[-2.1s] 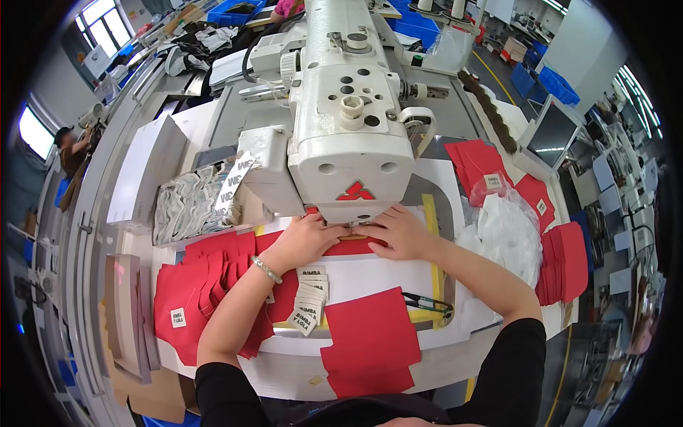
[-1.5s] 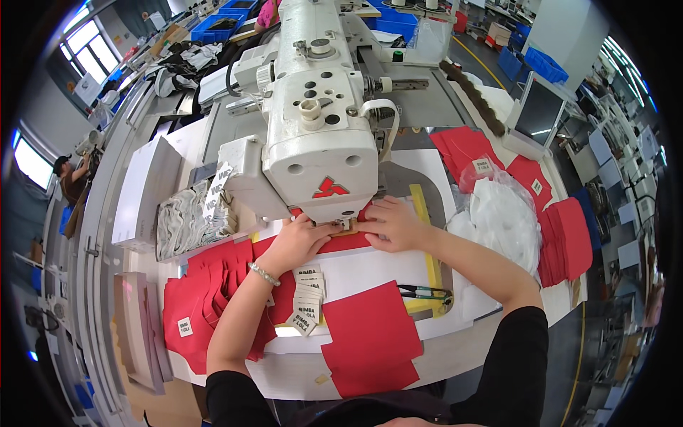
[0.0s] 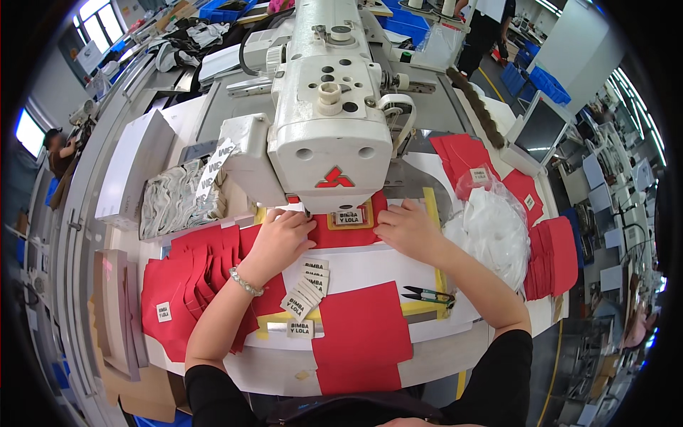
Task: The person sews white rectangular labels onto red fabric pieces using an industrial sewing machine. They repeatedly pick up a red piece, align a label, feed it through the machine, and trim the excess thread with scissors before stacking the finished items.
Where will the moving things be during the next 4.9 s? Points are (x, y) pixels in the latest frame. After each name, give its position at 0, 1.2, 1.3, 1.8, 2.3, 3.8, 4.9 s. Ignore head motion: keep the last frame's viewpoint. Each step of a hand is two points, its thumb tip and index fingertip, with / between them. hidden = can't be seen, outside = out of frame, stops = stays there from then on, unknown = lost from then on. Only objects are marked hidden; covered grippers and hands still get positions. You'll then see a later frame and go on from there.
red fabric piece with sewn label: (347, 222) (341, 255) (338, 256) (342, 257) (315, 279) (182, 298) (182, 298)
green and black thread snips: (429, 296) (416, 288) (418, 291) (431, 293) (376, 258) (431, 262) (440, 288)
left hand: (310, 245)/(312, 226) (299, 294)/(311, 281) (296, 294)/(309, 280) (302, 283)/(314, 272) (296, 330)/(308, 321) (128, 303)/(130, 293) (335, 314)/(348, 307)
right hand: (385, 236)/(385, 236) (421, 296)/(424, 272) (427, 301)/(430, 277) (435, 295)/(441, 289) (382, 261)/(384, 245) (425, 263)/(431, 248) (462, 306)/(464, 299)

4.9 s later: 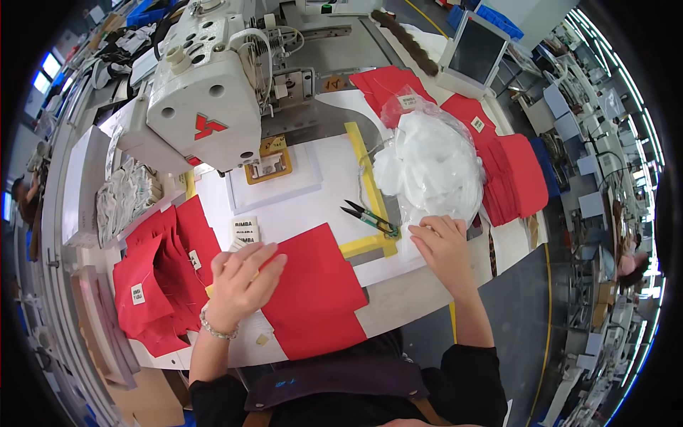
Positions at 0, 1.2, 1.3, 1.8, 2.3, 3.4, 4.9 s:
thin white backing sheet: hidden hidden hidden (314, 217) (285, 190) (277, 173) (278, 171)
left hand: (272, 269)/(280, 258) (302, 266)/(319, 251) (300, 264)/(317, 248) (299, 224)/(301, 206) (272, 206)/(277, 197) (288, 237)/(272, 185) unknown
right hand: (416, 240)/(415, 232) (399, 176)/(401, 179) (402, 174)/(403, 176) (328, 215)/(324, 214) (304, 191)/(302, 188) (314, 190)/(303, 176) (312, 193)/(298, 176)

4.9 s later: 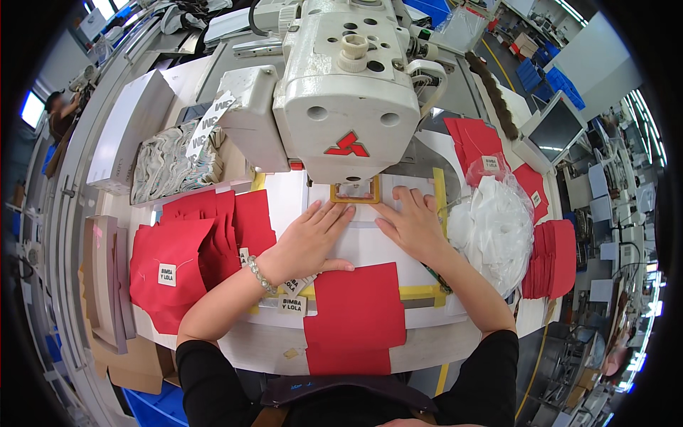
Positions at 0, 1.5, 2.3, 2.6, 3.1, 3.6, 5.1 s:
red fabric piece: (357, 306) (357, 306) (354, 306) (354, 305) (354, 308) (372, 292) (370, 277)
right hand: (381, 224)/(373, 204) (395, 239)/(391, 214) (397, 318)/(401, 299) (392, 321)/(396, 301) (392, 322)/(396, 304) (399, 329)/(406, 313) (412, 319)/(412, 314)

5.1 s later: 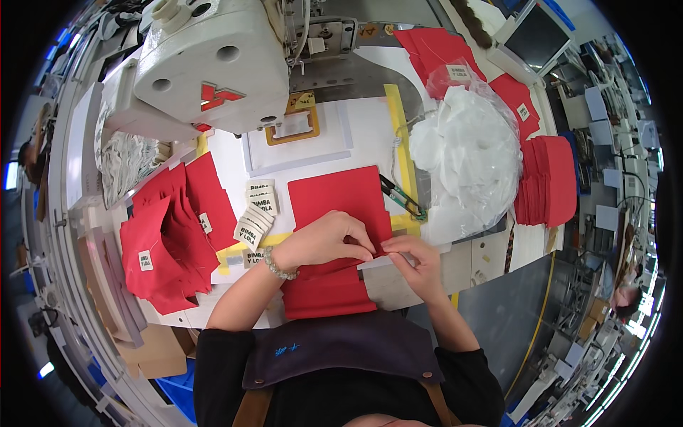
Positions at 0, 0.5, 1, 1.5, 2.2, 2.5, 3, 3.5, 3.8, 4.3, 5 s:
red fabric piece: (339, 213) (341, 214) (341, 215) (340, 215) (345, 222) (339, 210) (340, 228) (380, 147) (364, 131) (301, 133) (295, 135)
left hand: (369, 261)/(371, 253) (366, 265)/(370, 254) (361, 275)/(368, 259) (351, 271)/(370, 255) (315, 269)/(317, 268) (312, 253)/(317, 248) (302, 284)/(306, 280) (320, 197)/(330, 186) (307, 182)/(317, 171) (266, 177)/(271, 164) (262, 180)/(258, 166)
right hand: (389, 255)/(387, 249) (390, 257)/(388, 253) (392, 259)/(390, 255) (391, 260)/(390, 256) (395, 261)/(395, 257) (420, 232)/(399, 216) (374, 245)/(350, 212) (412, 174)/(410, 120) (395, 152)/(391, 100) (357, 152)/(342, 137) (348, 156)/(335, 145)

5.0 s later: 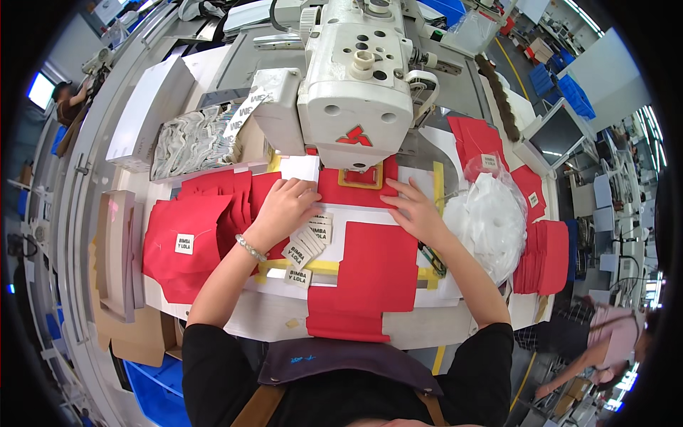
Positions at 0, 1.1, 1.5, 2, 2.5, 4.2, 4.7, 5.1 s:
left hand: (316, 211)/(316, 198) (317, 212)/(316, 203) (314, 212)/(316, 203) (313, 211)/(315, 203) (311, 213)/(314, 199) (315, 211)/(317, 201) (290, 248)/(289, 232) (289, 258)/(285, 243)
right hand: (392, 212)/(384, 200) (407, 214)/(399, 207) (403, 216)/(398, 209) (396, 204)/(394, 187) (406, 216)/(398, 207) (410, 221)/(398, 209) (412, 219)/(400, 209) (406, 219)/(399, 209)

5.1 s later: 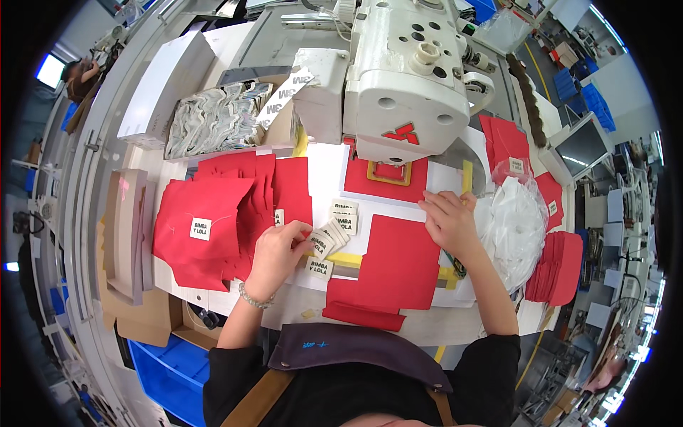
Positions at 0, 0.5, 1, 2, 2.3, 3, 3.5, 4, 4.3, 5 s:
white Bimba y Lola label: (319, 246) (318, 245) (320, 245) (347, 244) (377, 204) (388, 171) stops
left hand: (308, 247)/(306, 231) (308, 248)/(314, 232) (311, 251)/(312, 240) (337, 248)/(335, 236) (368, 216)/(373, 194) (383, 225)/(381, 182) (386, 218)/(383, 174) (390, 215)/(384, 170) (388, 215)/(386, 174) (367, 205)/(360, 158)
right hand: (431, 216)/(425, 205) (402, 237)/(396, 225) (375, 258)/(368, 249) (364, 253)/(361, 230) (383, 201)/(382, 194) (393, 163)/(395, 161) (392, 163)/(393, 161) (405, 181)/(402, 171) (404, 202)/(400, 183) (394, 198)/(384, 177)

